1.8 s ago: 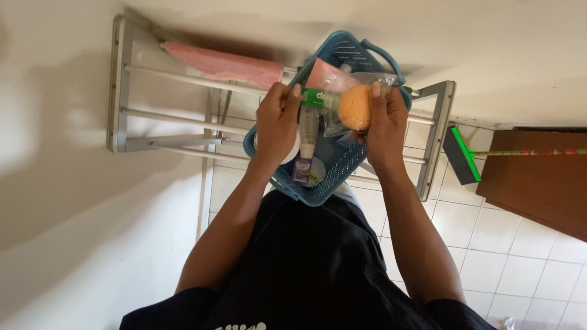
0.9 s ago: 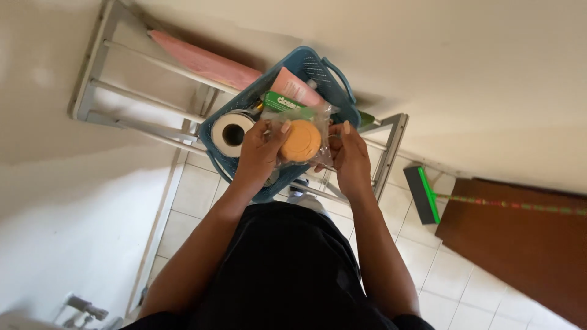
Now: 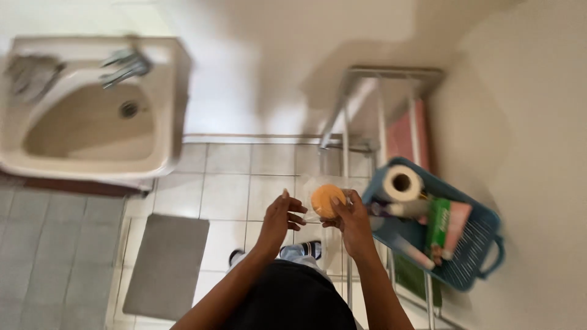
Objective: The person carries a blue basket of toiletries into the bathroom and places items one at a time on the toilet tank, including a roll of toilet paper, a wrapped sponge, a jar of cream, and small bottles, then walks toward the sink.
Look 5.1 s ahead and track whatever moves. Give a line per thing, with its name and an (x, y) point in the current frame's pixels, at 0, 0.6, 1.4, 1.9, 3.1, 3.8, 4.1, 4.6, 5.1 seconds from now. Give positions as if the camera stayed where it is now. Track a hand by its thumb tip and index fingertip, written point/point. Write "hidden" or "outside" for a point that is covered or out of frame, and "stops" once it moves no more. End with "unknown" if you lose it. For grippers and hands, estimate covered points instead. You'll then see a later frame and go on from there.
round orange sponge in clear wrapper: (327, 201) (133, 263) outside outside outside outside outside outside outside
left hand: (284, 192)/(299, 206) (93, 279)/(115, 279) outside outside outside outside outside outside outside
right hand: (335, 199)/(333, 195) (126, 262)/(138, 256) outside outside outside outside outside outside outside

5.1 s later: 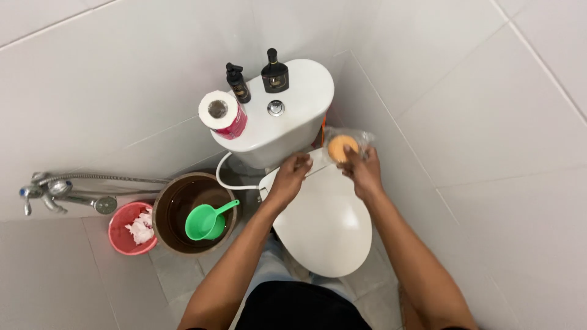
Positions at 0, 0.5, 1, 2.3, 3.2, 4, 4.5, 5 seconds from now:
round orange sponge in clear wrapper: (343, 148) (316, 99) (314, 85) hidden (312, 71) (312, 71) (312, 71) hidden
left hand: (309, 162)/(309, 159) (309, 134)/(305, 126) (294, 159)/(297, 159) (293, 186)/(292, 189) (277, 188)/(281, 193) (279, 200)/(279, 204) (305, 317)/(305, 315) outside
right hand: (347, 146)/(356, 147) (319, 92)/(324, 93) (306, 93)/(313, 67) (275, 75)/(276, 62) (331, 164)/(338, 154) (302, 238)/(307, 231) outside outside

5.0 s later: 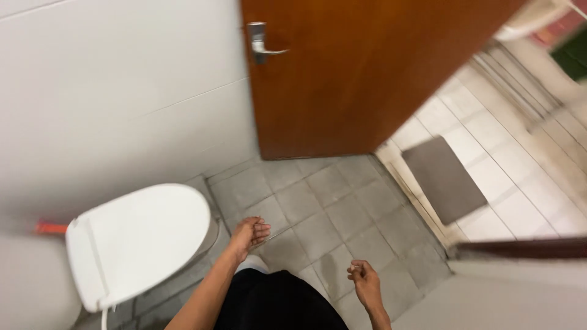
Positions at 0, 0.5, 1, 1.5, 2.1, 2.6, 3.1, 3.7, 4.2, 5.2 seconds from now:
left hand: (257, 217)/(263, 221) (347, 208)/(347, 218) (397, 135)/(396, 144) (465, 124)/(463, 133) (528, 101)/(529, 108) (564, 73)/(563, 80) (586, 62)/(585, 70) outside outside outside
right hand: (355, 268)/(352, 262) (382, 237)/(379, 231) (425, 169)/(424, 167) (516, 160)/(515, 161) (572, 102)/(568, 104) outside outside outside outside outside

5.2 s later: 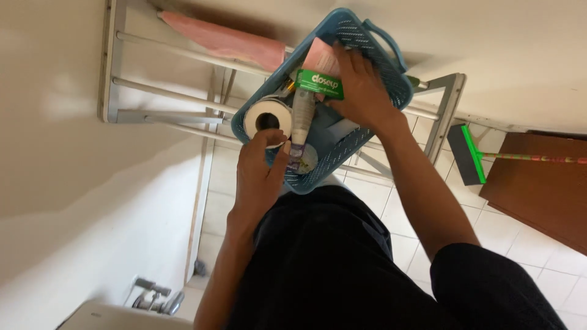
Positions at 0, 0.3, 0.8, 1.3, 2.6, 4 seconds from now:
round blue cream jar: (307, 159) (307, 159) (307, 159) hidden (319, 166) (294, 153)
green Closeup toothpaste box: (326, 85) (326, 95) (331, 132) (349, 106) stops
pink tube: (324, 59) (327, 80) (327, 117) (340, 94) stops
purple toothbrush pack: (295, 155) (295, 155) (296, 153) (296, 151) (303, 136) (286, 114)
left hand: (286, 143)/(282, 133) (274, 135)/(274, 128) (302, 142)/(294, 134) (299, 169)/(296, 171) (314, 169)/(287, 149) (282, 149)/(275, 140)
right hand: (322, 100)/(339, 41) (335, 107)/(335, 66) (344, 130)/(331, 102) (309, 143)/(313, 141) (322, 193)/(316, 146) (295, 155)/(287, 137)

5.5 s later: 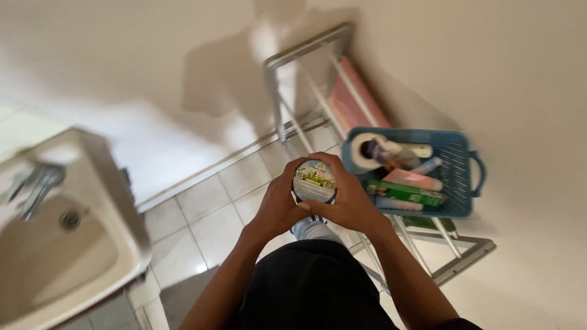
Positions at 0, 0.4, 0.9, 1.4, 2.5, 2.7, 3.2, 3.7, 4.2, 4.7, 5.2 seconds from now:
round blue cream jar: (315, 182) (201, 270) outside outside outside outside outside outside outside outside outside
left hand: (318, 207)/(309, 159) (213, 289)/(181, 252) outside outside outside outside outside outside outside outside outside
right hand: (301, 207)/(310, 157) (186, 308)/(186, 250) outside outside outside outside outside outside outside outside outside

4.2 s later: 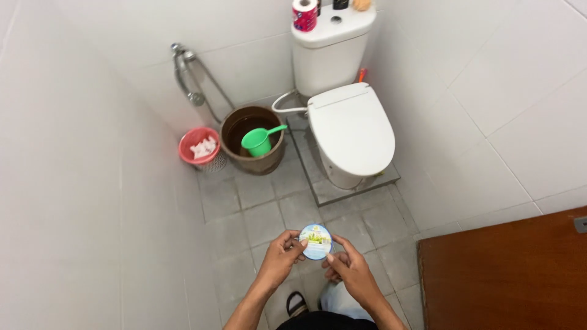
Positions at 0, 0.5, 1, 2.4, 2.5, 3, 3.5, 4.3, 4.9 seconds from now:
round orange sponge in clear wrapper: (361, 4) (361, 4) (361, 4) (361, 4) (361, 4) outside outside outside outside
round blue cream jar: (315, 242) (348, 139) (350, 72) (354, 1) (354, 0) (353, 2) (353, 2) outside outside
left hand: (307, 240)/(307, 235) (342, 131)/(342, 135) (342, 71)/(341, 78) (337, 23)/(337, 32) (336, 25)/(337, 34) (338, 15)/(339, 20) (332, 27)/(333, 35) (334, 29)/(335, 35) (336, 32)/(336, 38)
right hand: (327, 254)/(328, 237) (371, 142)/(365, 145) (358, 71)/(361, 65) outside/(362, 4) outside/(362, 4) outside outside outside outside

